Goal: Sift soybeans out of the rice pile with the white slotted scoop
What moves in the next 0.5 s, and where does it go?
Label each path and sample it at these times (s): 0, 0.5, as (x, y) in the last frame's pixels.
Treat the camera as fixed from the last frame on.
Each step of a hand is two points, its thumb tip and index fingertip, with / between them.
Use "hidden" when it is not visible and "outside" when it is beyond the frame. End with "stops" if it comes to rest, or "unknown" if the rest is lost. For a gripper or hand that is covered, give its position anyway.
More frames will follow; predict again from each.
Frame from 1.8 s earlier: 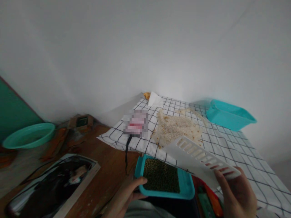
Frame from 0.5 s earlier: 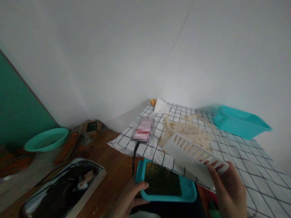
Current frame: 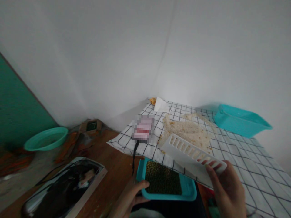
left hand: (142, 194)/(145, 185) (143, 184)/(146, 182)

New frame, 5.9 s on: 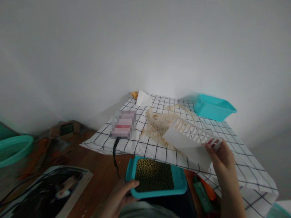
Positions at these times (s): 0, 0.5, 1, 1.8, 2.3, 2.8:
white slotted scoop: (191, 141) (190, 144) (188, 147) (116, 98) (177, 111) (193, 146)
teal tray of beans: (156, 177) (156, 178) (156, 178) hidden hidden (156, 190)
right hand: (206, 145)/(208, 144) (206, 149)/(207, 149) (204, 150)/(204, 151) (129, 94)/(127, 95) (183, 113)/(177, 110) (210, 145)/(207, 141)

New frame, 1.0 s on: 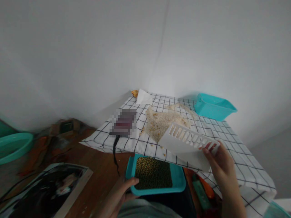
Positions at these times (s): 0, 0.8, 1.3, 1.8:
white slotted scoop: (187, 145) (116, 96) (178, 109) (192, 145)
teal tray of beans: (155, 176) hidden hidden (155, 188)
right hand: (204, 149)/(204, 150) (130, 91)/(127, 93) (183, 111)/(177, 109) (209, 144)/(207, 139)

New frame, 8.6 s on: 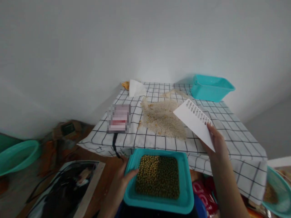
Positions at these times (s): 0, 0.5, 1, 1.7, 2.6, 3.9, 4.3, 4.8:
white slotted scoop: (195, 122) (176, 119) (160, 110) (159, 109) (158, 118) (161, 120) stops
teal tray of beans: (159, 180) (159, 181) (162, 181) (161, 181) (156, 176) stops
left hand: (137, 166)/(138, 159) (135, 166)/(134, 162) (135, 172)/(131, 165) (134, 174)/(131, 166) (135, 158)/(138, 154) stops
right hand: (206, 124)/(202, 121) (190, 115)/(190, 115) (169, 102)/(170, 103) (168, 103)/(168, 101) (169, 112)/(169, 110) (171, 114)/(172, 112) stops

